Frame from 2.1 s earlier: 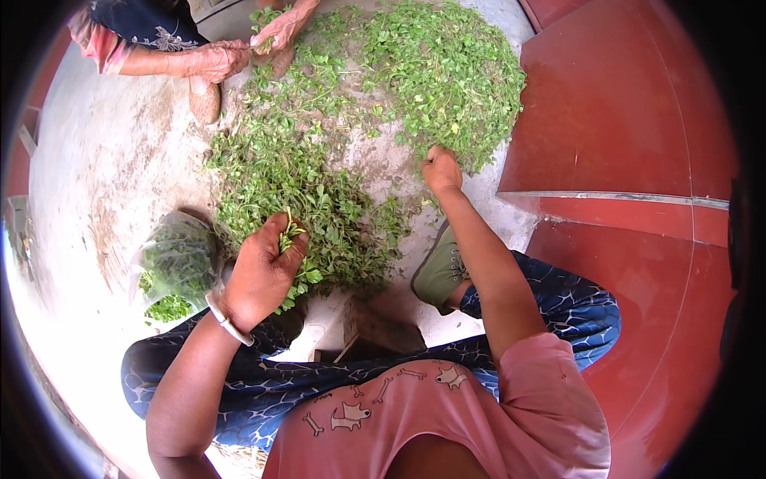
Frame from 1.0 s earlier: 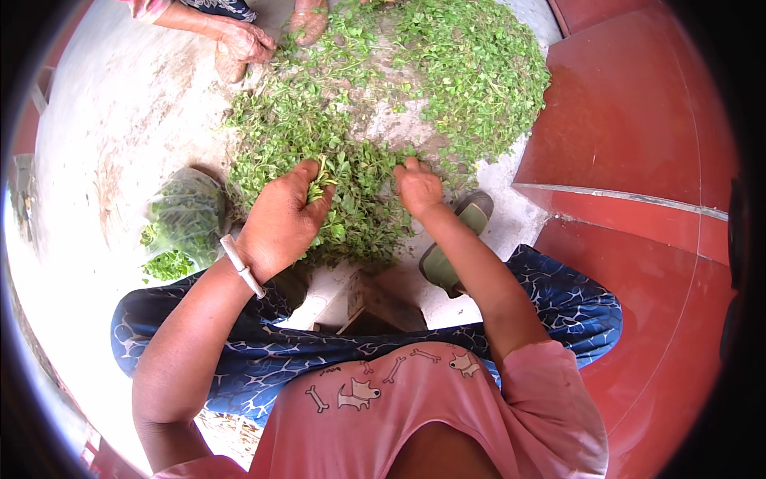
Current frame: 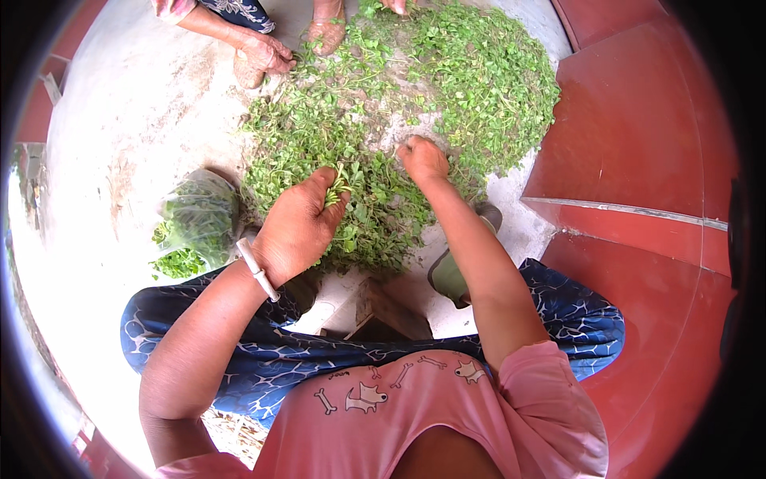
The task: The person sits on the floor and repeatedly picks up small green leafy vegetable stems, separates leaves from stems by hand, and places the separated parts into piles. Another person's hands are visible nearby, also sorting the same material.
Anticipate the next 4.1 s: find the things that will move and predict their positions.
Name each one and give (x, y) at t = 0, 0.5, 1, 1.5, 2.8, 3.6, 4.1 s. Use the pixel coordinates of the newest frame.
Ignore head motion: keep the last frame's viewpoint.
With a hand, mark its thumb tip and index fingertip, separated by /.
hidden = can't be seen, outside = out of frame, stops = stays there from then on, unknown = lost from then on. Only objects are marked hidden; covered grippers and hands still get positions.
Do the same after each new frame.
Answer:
bunch of leafy greens: (336, 201) (322, 198) (329, 189) (341, 186) (313, 197) (327, 181) (345, 189)
thin green sprig: hidden (405, 142) (394, 163) (367, 176) hidden hidden hidden
long leafy sprig: hidden hidden hidden hidden hidden (414, 157) (369, 195)
left hand: (342, 199)/(334, 193) (343, 202)/(334, 194) (356, 175)/(355, 171) (355, 191)/(343, 178) (322, 150)/(326, 160) (348, 173)/(345, 173) (349, 196)/(344, 181)
right hand: (401, 148)/(410, 148) (408, 132)/(408, 134) (404, 141)/(402, 149) (372, 155)/(370, 160) (444, 181)/(449, 176) (430, 156)/(424, 158) (366, 186)/(362, 191)

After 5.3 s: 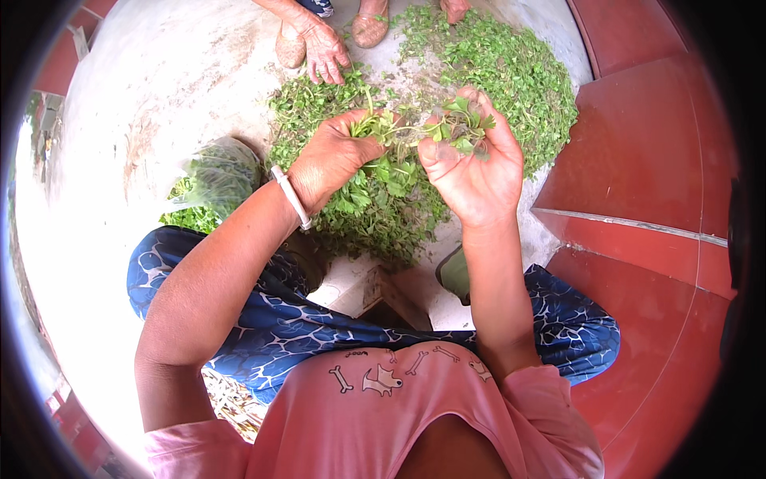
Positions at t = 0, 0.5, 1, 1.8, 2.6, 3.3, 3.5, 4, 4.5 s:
bunch of leafy greens: (371, 162) (366, 204) (374, 204) (348, 169) (359, 177) (352, 189) (353, 178) (352, 186) (342, 176)
long leafy sprig: (445, 127) (439, 140) (386, 180) hidden hidden hidden hidden hidden hidden
leafy green sprig: hidden hidden hidden hidden (427, 152) (382, 141) (381, 127) (389, 138) (391, 142)
left hand: (392, 144)/(400, 130) (399, 175)/(407, 177) (367, 203)/(370, 185) (365, 146)/(357, 156) (383, 166)/(373, 162) (379, 158)/(380, 158) (374, 147)/(377, 147) (384, 149)/(388, 149) (379, 129)/(385, 130)
right hand: (491, 105)/(477, 90) (489, 107)/(477, 97) (381, 196)/(376, 198) (436, 195)/(443, 187) (460, 160)/(453, 160) (382, 198)/(386, 187) (399, 178)/(403, 170) (402, 147)/(393, 120) (418, 141)/(416, 140)

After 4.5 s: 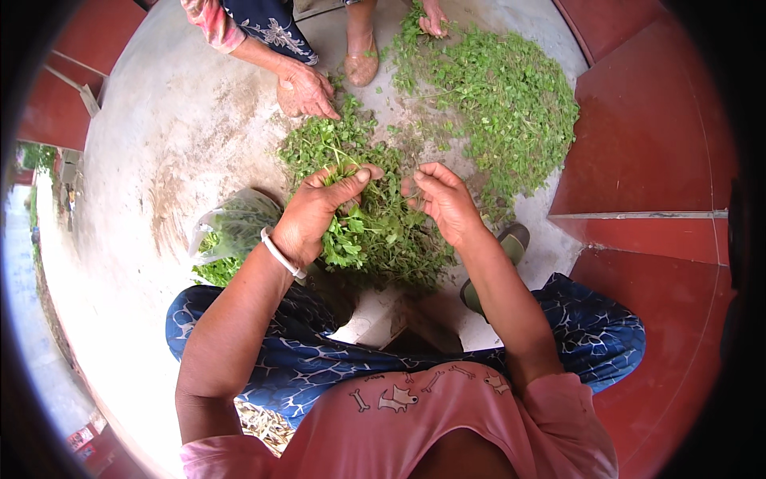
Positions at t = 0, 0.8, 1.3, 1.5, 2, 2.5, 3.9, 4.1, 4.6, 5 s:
bunch of leafy greens: (345, 223) (352, 223) (352, 221) (353, 200) (376, 210) (352, 215) (375, 228) (372, 231) (347, 210) (343, 215)
leafy green sprig: (389, 182) (377, 201) (380, 181) (390, 215) (401, 227) (439, 193) (406, 187) (409, 196) hidden hidden
left hand: (371, 176)/(379, 174) (374, 179)/(383, 178) (366, 185)/(370, 180) (355, 201)/(363, 170) (370, 216)/(370, 193) (365, 187)/(360, 189) (384, 216)/(382, 216) (382, 203)/(383, 202) (354, 161)/(366, 168) (355, 178)/(359, 169)
right hand: (416, 174)/(415, 173) (387, 201)/(376, 196) (386, 200)/(384, 198) (396, 201)/(392, 201) (399, 204)/(395, 209) (452, 161)/(447, 170) (428, 156)/(418, 165) (445, 152)/(436, 164) (399, 254)/(400, 236) (456, 219)/(458, 207)

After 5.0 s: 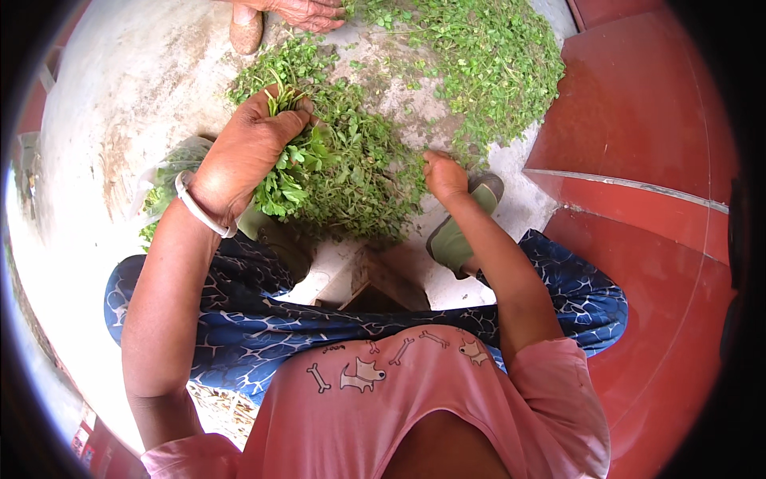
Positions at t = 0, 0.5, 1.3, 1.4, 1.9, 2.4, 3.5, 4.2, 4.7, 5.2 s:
bunch of leafy greens: (291, 156) (297, 168) (312, 190) (315, 194) (315, 179) (322, 179) (294, 164) (320, 157) (311, 159) (318, 164)
thin green sprig: hidden hidden (387, 150) (370, 139) (349, 139) (344, 136) hidden hidden hidden hidden
left hand: (306, 109)/(311, 100) (329, 134)/(325, 131) (343, 156)/(343, 154) (344, 160)/(347, 159) (343, 131)/(348, 132) (343, 154)/(346, 146) (317, 110)/(316, 115) (333, 159)/(329, 147) (323, 161)/(323, 152) (327, 173)/(323, 170)
right hand: (423, 165)/(425, 153) (422, 143)/(425, 134) (404, 150)/(402, 152) (393, 141)/(391, 143) (356, 152)/(358, 149) (352, 125)/(344, 128) (383, 154)/(375, 166) (344, 156)/(336, 163) (333, 179)/(319, 173) (339, 157)/(336, 157)

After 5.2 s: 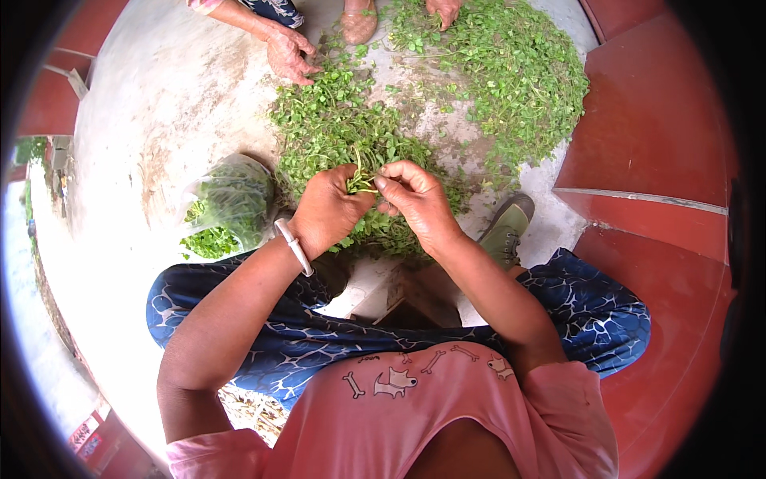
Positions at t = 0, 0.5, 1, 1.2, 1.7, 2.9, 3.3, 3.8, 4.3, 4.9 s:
bunch of leafy greens: (359, 186) (202, 198) (209, 241) (224, 240) hidden hidden hidden hidden hidden hidden
small broad-leaved sprig: hidden hidden hidden hidden hidden hidden hidden hidden (408, 187) (376, 175)
left hand: (367, 195)/(364, 192) (197, 135)/(210, 131) (202, 256)/(202, 243) (206, 216)/(210, 211) (196, 217)/(186, 210) (299, 146)/(301, 133) (309, 123)/(304, 107) (305, 147)/(300, 127) (312, 150)/(307, 126) (350, 164)/(349, 155)
right hand: (380, 180)/(376, 179) (392, 199)/(392, 184) (378, 230)/(378, 222) (375, 242)/(376, 234) (384, 238)/(386, 231) (396, 184)/(402, 177) (393, 167)/(405, 157) (418, 172)/(421, 170) (406, 188)/(411, 183) (404, 179)/(401, 177)

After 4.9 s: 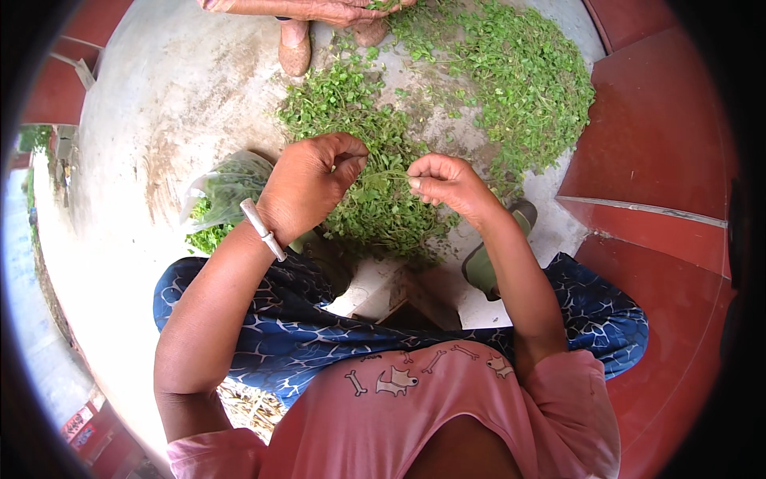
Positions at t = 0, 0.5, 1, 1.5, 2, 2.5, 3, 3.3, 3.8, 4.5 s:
small broad-leaved sprig: (385, 177) (394, 189) (384, 194) (315, 210) (307, 211) (338, 211) (362, 202) (365, 202) (347, 210) (325, 219)
left hand: (363, 166)/(361, 156) (387, 194)/(388, 185) (359, 211)/(374, 191) (334, 129)/(346, 142) (317, 132)/(326, 146) (356, 133)/(363, 145) (385, 130)/(389, 143) (375, 129)/(382, 138) (354, 125)/(360, 133) (369, 146)/(368, 155)
right hand: (413, 182)/(410, 179) (399, 192)/(398, 196) (391, 196)/(388, 202) (405, 179)/(414, 166) (451, 143)/(460, 124) (507, 150)/(511, 136) (516, 146)/(511, 143) (520, 154)/(519, 149) (456, 169)/(450, 161) (461, 154)/(462, 153)

